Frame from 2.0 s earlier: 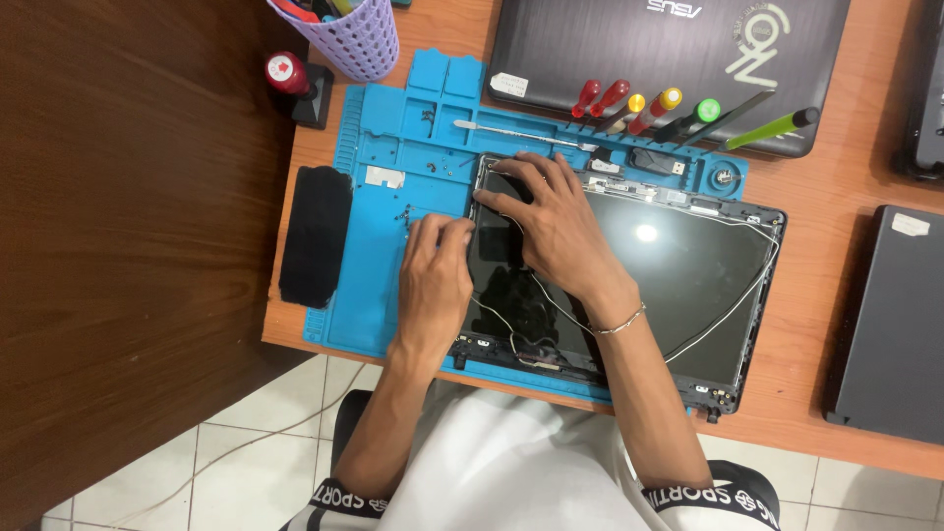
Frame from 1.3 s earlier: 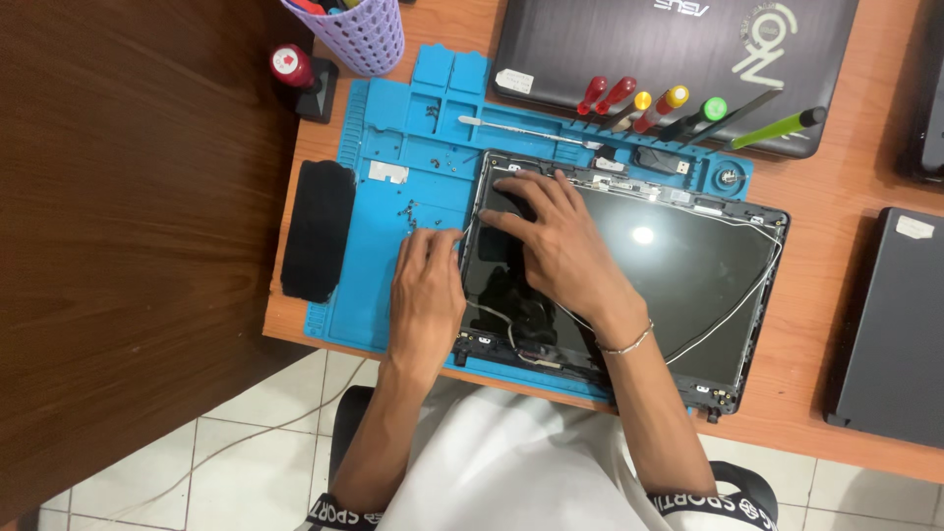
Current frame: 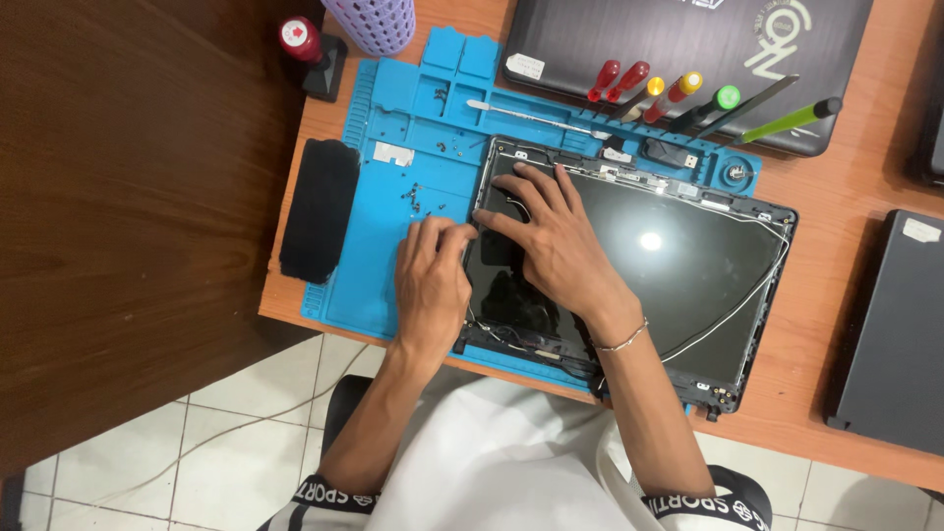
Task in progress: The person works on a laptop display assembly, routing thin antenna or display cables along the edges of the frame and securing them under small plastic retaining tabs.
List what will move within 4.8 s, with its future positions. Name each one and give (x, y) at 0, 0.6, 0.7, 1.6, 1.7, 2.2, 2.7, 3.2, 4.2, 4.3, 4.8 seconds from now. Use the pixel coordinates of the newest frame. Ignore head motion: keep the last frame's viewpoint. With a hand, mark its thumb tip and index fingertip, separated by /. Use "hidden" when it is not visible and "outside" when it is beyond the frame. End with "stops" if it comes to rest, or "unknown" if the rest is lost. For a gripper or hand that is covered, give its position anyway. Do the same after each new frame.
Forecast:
left hand: (460, 251)/(471, 232) (462, 239)/(458, 231) (461, 246)/(459, 237) (455, 266)/(459, 249) (452, 274)/(458, 251) (449, 291)/(461, 262) (462, 280)/(466, 263) (456, 284)/(465, 265) (454, 308)/(461, 282) (452, 310)/(463, 281) (454, 303)/(452, 291)
right hand: (530, 252)/(479, 216) (534, 252)/(479, 213) (534, 252)/(479, 212) (531, 252)/(475, 213) (532, 259)/(477, 226) (521, 273)/(473, 253) (523, 269)/(472, 251) (526, 274)/(476, 253) (521, 278)/(472, 265) stops

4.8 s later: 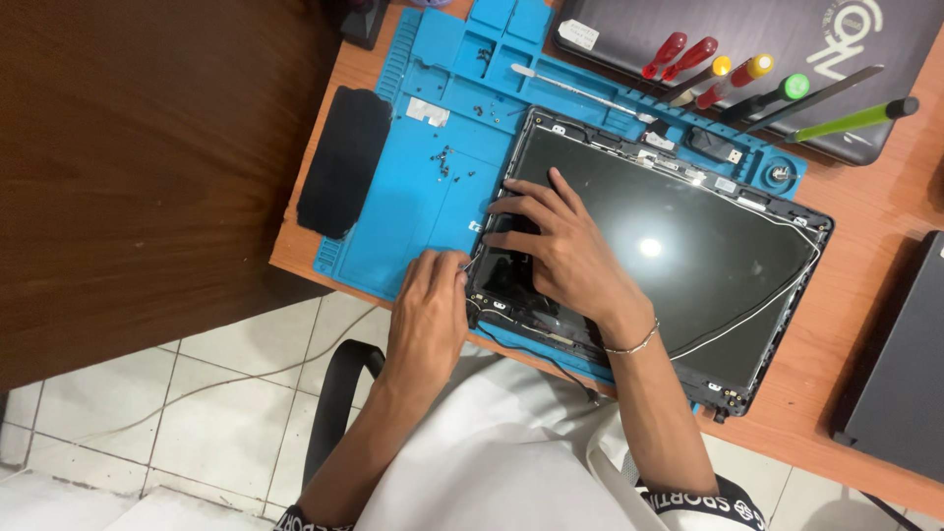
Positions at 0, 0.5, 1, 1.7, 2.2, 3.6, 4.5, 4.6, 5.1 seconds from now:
left hand: (464, 276)/(463, 264) (462, 299)/(467, 271) (463, 314)/(473, 275) (465, 286)/(456, 269) (452, 296)/(461, 282) (437, 288)/(469, 284) (436, 287)/(466, 283) (437, 287)/(465, 284) (431, 301)/(461, 285)
right hand: (534, 264)/(483, 243) (509, 267)/(489, 250) (512, 275)/(485, 264) (510, 277)/(483, 264) (497, 307)/(492, 291) (482, 320)/(487, 310) (495, 297)/(501, 292) stops

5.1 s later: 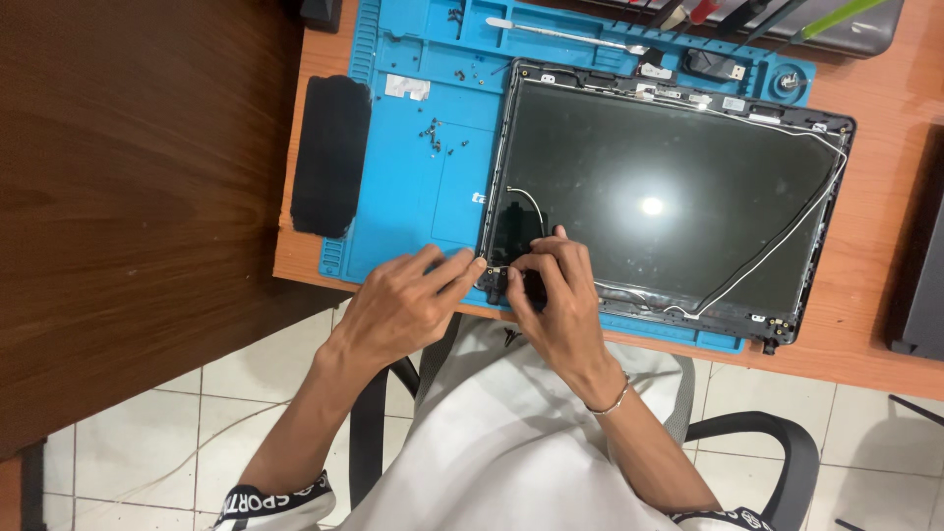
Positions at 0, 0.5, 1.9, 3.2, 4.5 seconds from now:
thin black-and-white display cable: (497, 268) (498, 266) (487, 284) stops
left hand: (447, 283)/(476, 260) (444, 261)/(476, 255) (444, 268)/(471, 267) (439, 298)/(477, 279) (440, 290)/(473, 275)
right hand: (512, 270)/(518, 263) (513, 268)/(519, 261) (493, 301)/(497, 290) (515, 310)/(516, 299) (515, 308)/(515, 301)

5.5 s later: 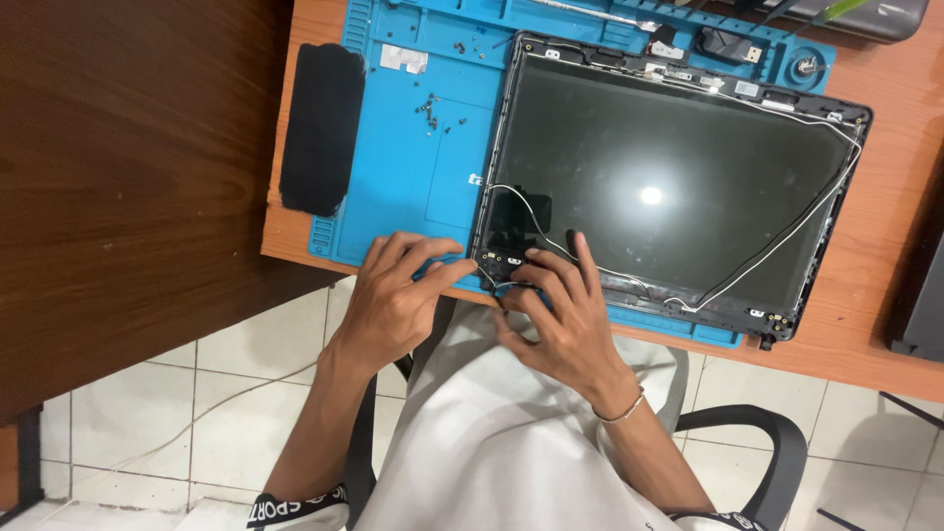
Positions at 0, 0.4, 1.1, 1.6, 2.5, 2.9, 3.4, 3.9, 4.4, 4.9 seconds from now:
right hand: (497, 314)/(514, 306) (508, 311)/(523, 308) (527, 314)/(524, 288) (514, 278)/(522, 271) (515, 282)/(502, 263) (515, 288)/(504, 268) (516, 292)/(503, 273) (520, 294)/(497, 273) (523, 298)/(499, 276) (519, 305)/(516, 281)

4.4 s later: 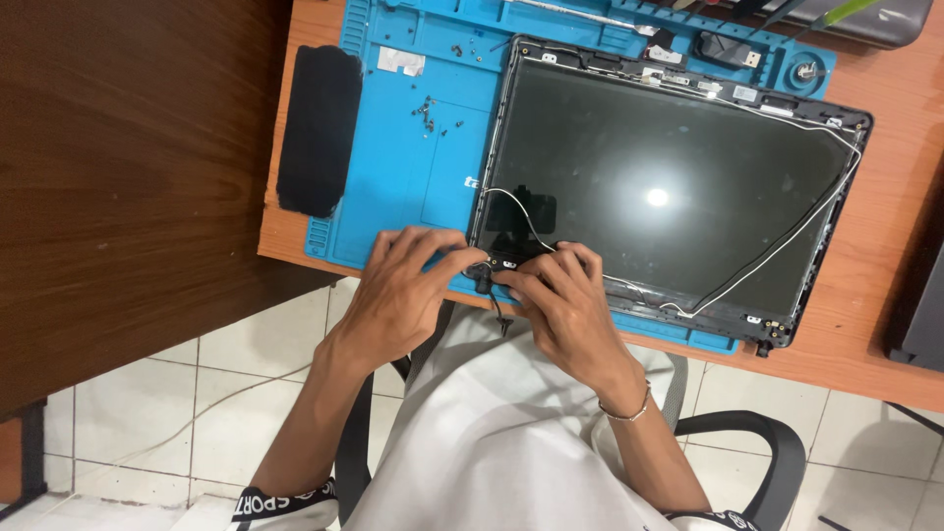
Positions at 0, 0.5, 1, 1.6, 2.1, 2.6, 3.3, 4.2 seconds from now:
left hand: (431, 281)/(478, 255) (429, 285)/(464, 262) (429, 286)/(462, 268) (457, 292)/(485, 264) (469, 287)/(481, 268) (458, 285)/(473, 262) (453, 278)/(476, 257) (450, 287)/(472, 264)
right hand: (523, 300)/(498, 279) (518, 308)/(515, 284) (537, 307)/(540, 296) (541, 308)/(540, 296) (537, 297)/(537, 287) (538, 291)/(541, 286) (528, 297)/(534, 284) (516, 284)/(505, 272)

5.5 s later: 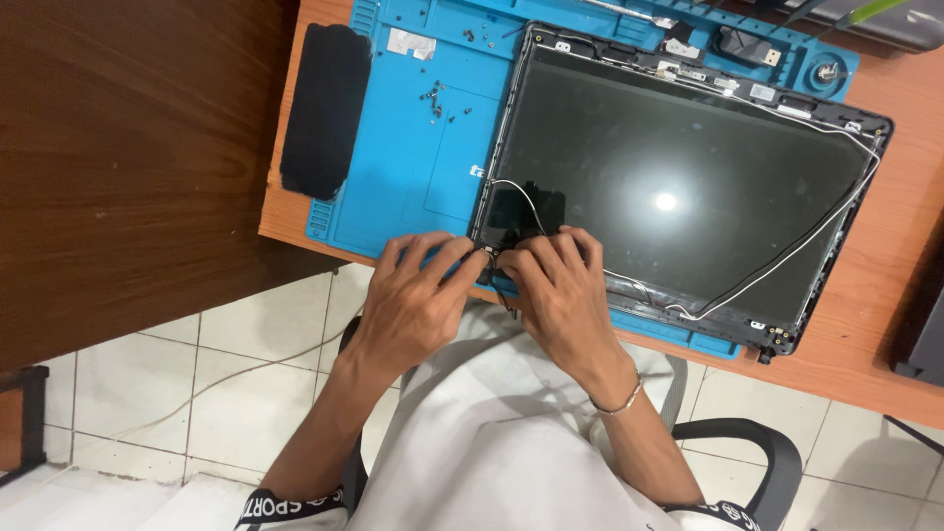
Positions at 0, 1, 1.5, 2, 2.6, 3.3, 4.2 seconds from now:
left hand: (462, 281)/(478, 253) (457, 249)/(482, 258) (460, 249)/(481, 259) (448, 270)/(483, 263) (446, 266)/(484, 258) (434, 261)/(471, 250) (437, 272)/(472, 254)
right hand: (518, 278)/(506, 258) (516, 276)/(504, 265) (514, 279)/(505, 268) (520, 268)/(515, 260) (526, 269)/(517, 259) (520, 296)/(493, 268) (503, 292)/(491, 257)

